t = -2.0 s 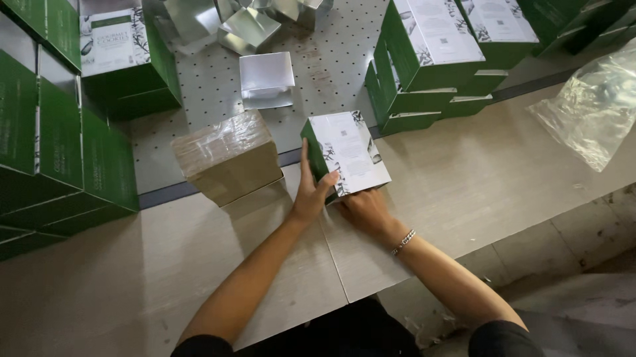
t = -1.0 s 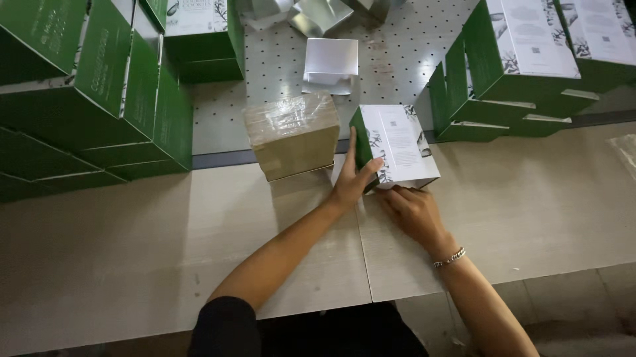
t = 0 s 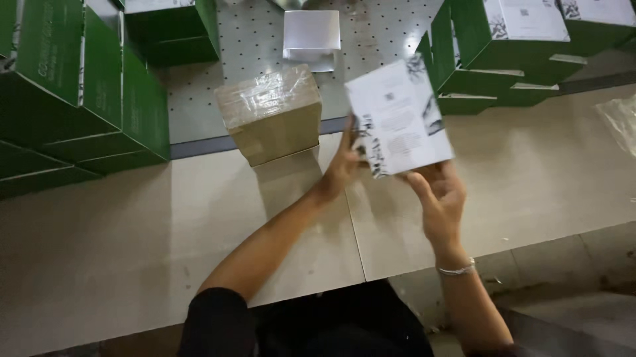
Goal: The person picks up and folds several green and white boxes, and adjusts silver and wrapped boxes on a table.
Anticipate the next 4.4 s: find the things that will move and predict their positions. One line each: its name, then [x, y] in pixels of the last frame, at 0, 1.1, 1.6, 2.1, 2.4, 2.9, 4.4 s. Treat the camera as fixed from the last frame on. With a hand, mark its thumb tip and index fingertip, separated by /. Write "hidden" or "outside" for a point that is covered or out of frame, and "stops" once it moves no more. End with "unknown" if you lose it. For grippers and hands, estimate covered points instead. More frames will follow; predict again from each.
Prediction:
green and white cookie box: [399, 117] [377, 116] [377, 119] [379, 122] [377, 121] [374, 119] [367, 114]
left hand: [355, 154]/[359, 119] [368, 130]/[375, 129] [372, 127]/[376, 127] [371, 134]/[373, 134] [373, 131]/[375, 132] [372, 130]/[375, 130] [365, 124]/[364, 128]
right hand: [412, 179]/[418, 157] [367, 171]/[370, 165] [362, 174]/[367, 174] [364, 178]/[373, 186] [365, 178]/[371, 186] [366, 176]/[373, 178] [365, 169]/[371, 167]

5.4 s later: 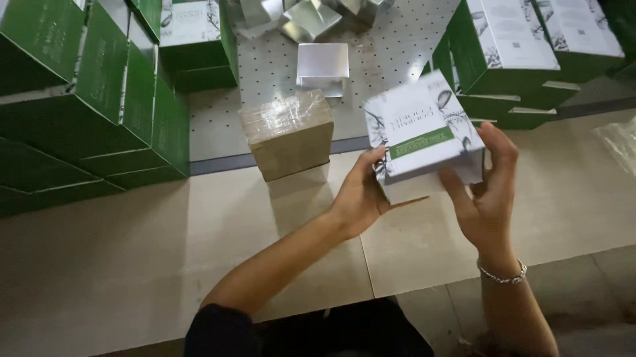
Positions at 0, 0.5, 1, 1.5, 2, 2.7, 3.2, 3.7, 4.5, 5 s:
green and white cookie box: [422, 134] [392, 92] [259, 57] [282, 68] [291, 70] [280, 56] [294, 40] [293, 45] [311, 62] [316, 74]
left hand: [384, 153]/[400, 144] [360, 162]/[306, 83] [234, 103]/[179, 45] [255, 130]/[217, 78] [250, 144]/[223, 86] [290, 141]/[225, 72] [270, 127]/[226, 66] [285, 127]/[225, 63] [309, 163]/[229, 84] [245, 152]/[239, 86]
right hand: [444, 180]/[481, 136] [429, 207]/[466, 99] [313, 86]/[325, 28] [334, 103]/[331, 66] [346, 112]/[342, 75] [339, 115]/[345, 73] [337, 111]/[353, 71] [348, 107]/[346, 69] [335, 121]/[343, 93] [341, 130]/[341, 116]

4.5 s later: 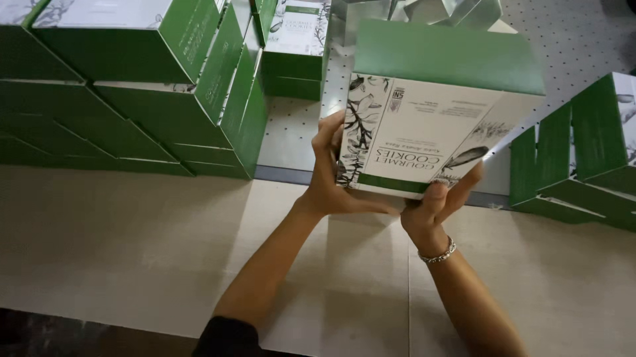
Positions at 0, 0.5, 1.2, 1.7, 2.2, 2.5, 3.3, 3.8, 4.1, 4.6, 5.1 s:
green and white cookie box: [432, 114] [424, 121] [422, 102] [429, 96] [416, 125] [408, 140] [420, 158] [399, 161] [396, 159] [451, 137] [465, 146]
tape-wrapped brown cardboard block: [376, 200] [376, 200] [376, 200] [376, 200] [365, 203] [371, 218] [387, 259] [371, 267] [368, 265] [384, 235] [388, 211]
left hand: [396, 219]/[341, 119] [334, 190]/[343, 118] [331, 160]/[355, 123] [330, 165]/[352, 124] [325, 142]/[360, 127] [327, 137]/[370, 137] [352, 144]/[398, 145] [382, 149]/[424, 168] [379, 202]/[378, 203] [371, 168]/[383, 147] [379, 192]/[360, 147]
right hand: [435, 180]/[452, 151] [424, 179]/[430, 166] [439, 184]/[435, 146] [439, 182]/[434, 151] [462, 179]/[459, 139] [484, 178]/[441, 146] [454, 197]/[419, 176] [471, 220]/[426, 229] [518, 230]/[421, 219] [443, 282]/[458, 217] [426, 202]/[435, 192]

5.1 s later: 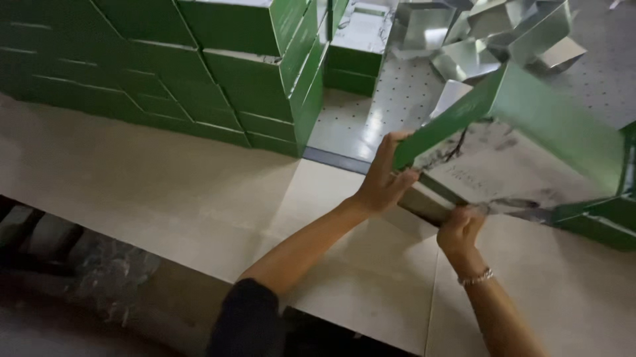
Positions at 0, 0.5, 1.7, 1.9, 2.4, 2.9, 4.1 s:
green and white cookie box: [512, 154] [454, 158] [430, 179] [428, 176] [416, 174] [422, 178] [455, 174]
left hand: [422, 177]/[411, 136] [402, 182]/[398, 136] [396, 230]/[397, 190] [404, 235]/[406, 194] [388, 225]/[389, 191] [390, 207]/[395, 173] [409, 181]/[437, 169]
right hand: [462, 210]/[473, 200] [465, 208]/[515, 191] [434, 214]/[482, 175] [434, 213]/[470, 178] [431, 215]/[478, 171] [439, 223]/[469, 176] [488, 214]/[474, 181]

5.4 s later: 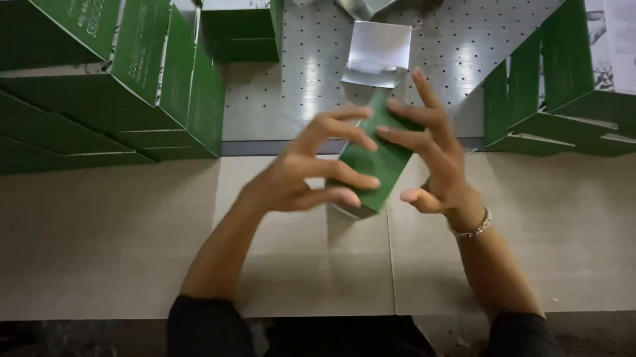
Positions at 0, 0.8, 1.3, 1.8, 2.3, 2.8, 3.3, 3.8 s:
green and white cookie box: [376, 154] [388, 169] [388, 159] [396, 174] [391, 157] [389, 157] [391, 160] [397, 148]
left hand: [360, 210]/[371, 192] [348, 187]/[349, 129] [363, 185]/[346, 145] [370, 199]/[352, 138] [377, 203]/[345, 156] [379, 227]/[351, 167] [370, 226]/[360, 179] [363, 211]/[345, 161]
right hand: [409, 201]/[385, 136] [422, 217]/[437, 141] [383, 218]/[434, 166] [437, 221]/[484, 156] [367, 204]/[376, 168] [373, 216]/[376, 176] [374, 222]/[383, 179] [377, 214]/[397, 168]

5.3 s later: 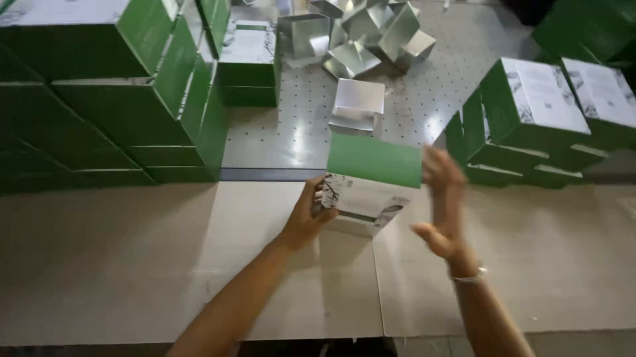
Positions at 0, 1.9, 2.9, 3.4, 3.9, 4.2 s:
green and white cookie box: [370, 181] hidden [291, 35] [258, 16] [249, 25] [257, 20]
left hand: [341, 216]/[333, 185] [353, 232]/[339, 192] [311, 89]/[278, 40] [276, 48]/[260, 11] [269, 49]/[255, 10] [268, 53]/[255, 19]

